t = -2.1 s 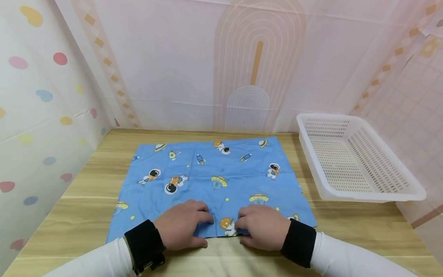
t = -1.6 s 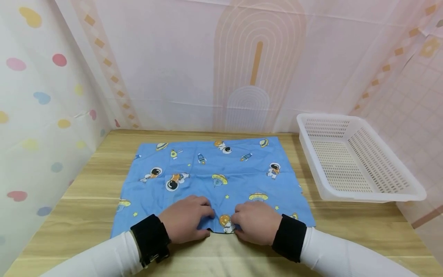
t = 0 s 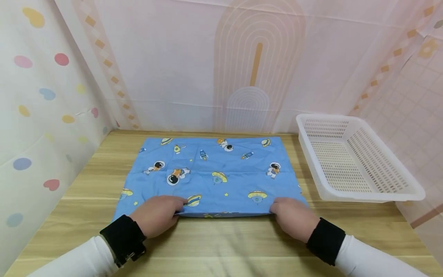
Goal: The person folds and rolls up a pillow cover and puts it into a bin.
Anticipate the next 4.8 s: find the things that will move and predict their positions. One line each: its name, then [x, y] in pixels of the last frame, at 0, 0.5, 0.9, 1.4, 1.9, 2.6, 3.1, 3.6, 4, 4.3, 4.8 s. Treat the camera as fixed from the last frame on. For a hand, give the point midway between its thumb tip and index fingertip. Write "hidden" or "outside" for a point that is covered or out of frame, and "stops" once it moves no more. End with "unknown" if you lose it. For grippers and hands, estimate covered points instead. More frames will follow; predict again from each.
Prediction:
blue astronaut-print pillow cover: [212, 178] [212, 177] [212, 178] [213, 177] [211, 177] [211, 185] [211, 188] [210, 195] stops
left hand: [171, 214] [152, 211] [130, 213] [110, 205] [105, 195] [99, 193] [96, 189] [93, 190] [91, 192] [91, 189] [95, 180]
right hand: [265, 214] [285, 212] [293, 212] [294, 210] [296, 201] [300, 200] [302, 197] [307, 198] [310, 197] [308, 191] [303, 179]

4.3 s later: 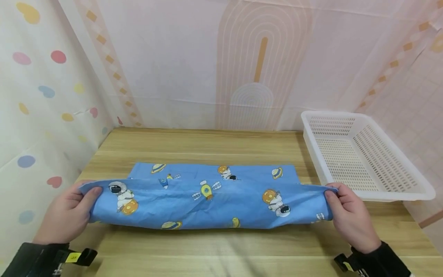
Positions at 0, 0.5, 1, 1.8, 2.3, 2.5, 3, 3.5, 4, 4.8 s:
blue astronaut-print pillow cover: [213, 199] [211, 196] [210, 194] [205, 190] [204, 189] [205, 188] [208, 194] [210, 194] [210, 201] [210, 199]
left hand: [93, 187] [97, 178] [99, 174] [93, 168] [101, 159] [107, 159] [114, 173] [115, 161] [118, 171] [121, 169]
right hand: [313, 190] [308, 177] [302, 168] [296, 168] [291, 162] [290, 161] [284, 177] [288, 177] [289, 183] [287, 188]

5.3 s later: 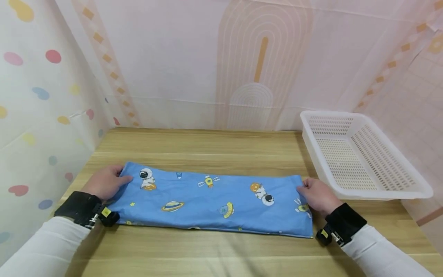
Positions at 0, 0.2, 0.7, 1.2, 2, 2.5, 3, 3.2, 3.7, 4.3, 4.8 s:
blue astronaut-print pillow cover: [210, 200] [210, 200] [209, 200] [210, 200] [210, 201] [210, 200] [209, 200] [209, 200] [210, 201] [210, 187] [211, 182]
left hand: [122, 177] [121, 177] [120, 178] [117, 178] [114, 178] [115, 179] [152, 189] [169, 202] [174, 212] [177, 198] [187, 203]
right hand: [289, 189] [289, 189] [288, 189] [287, 189] [287, 189] [286, 190] [265, 199] [252, 211] [249, 220] [249, 203] [237, 204]

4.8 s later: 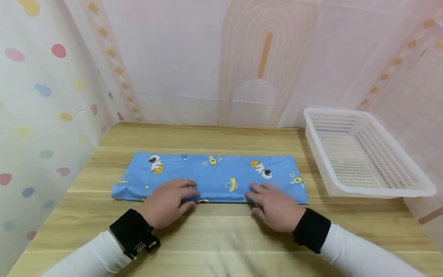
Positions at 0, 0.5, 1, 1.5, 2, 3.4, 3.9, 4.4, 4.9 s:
blue astronaut-print pillow cover: [213, 178] [213, 179] [213, 179] [214, 179] [213, 179] [213, 173] [213, 172] [214, 171] [219, 166]
left hand: [188, 198] [184, 204] [164, 202] [142, 201] [131, 197] [136, 199] [136, 199] [138, 199] [147, 193]
right hand: [238, 200] [226, 209] [233, 209] [254, 207] [269, 204] [262, 186] [263, 187] [263, 180] [268, 172]

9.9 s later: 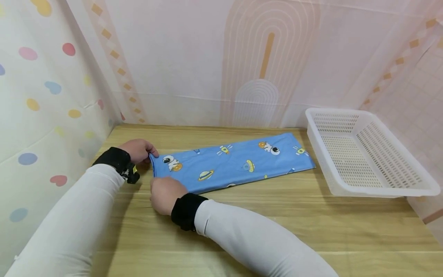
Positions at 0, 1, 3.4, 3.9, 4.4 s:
left hand: [143, 157] [150, 157] [150, 159] [152, 159] [154, 158]

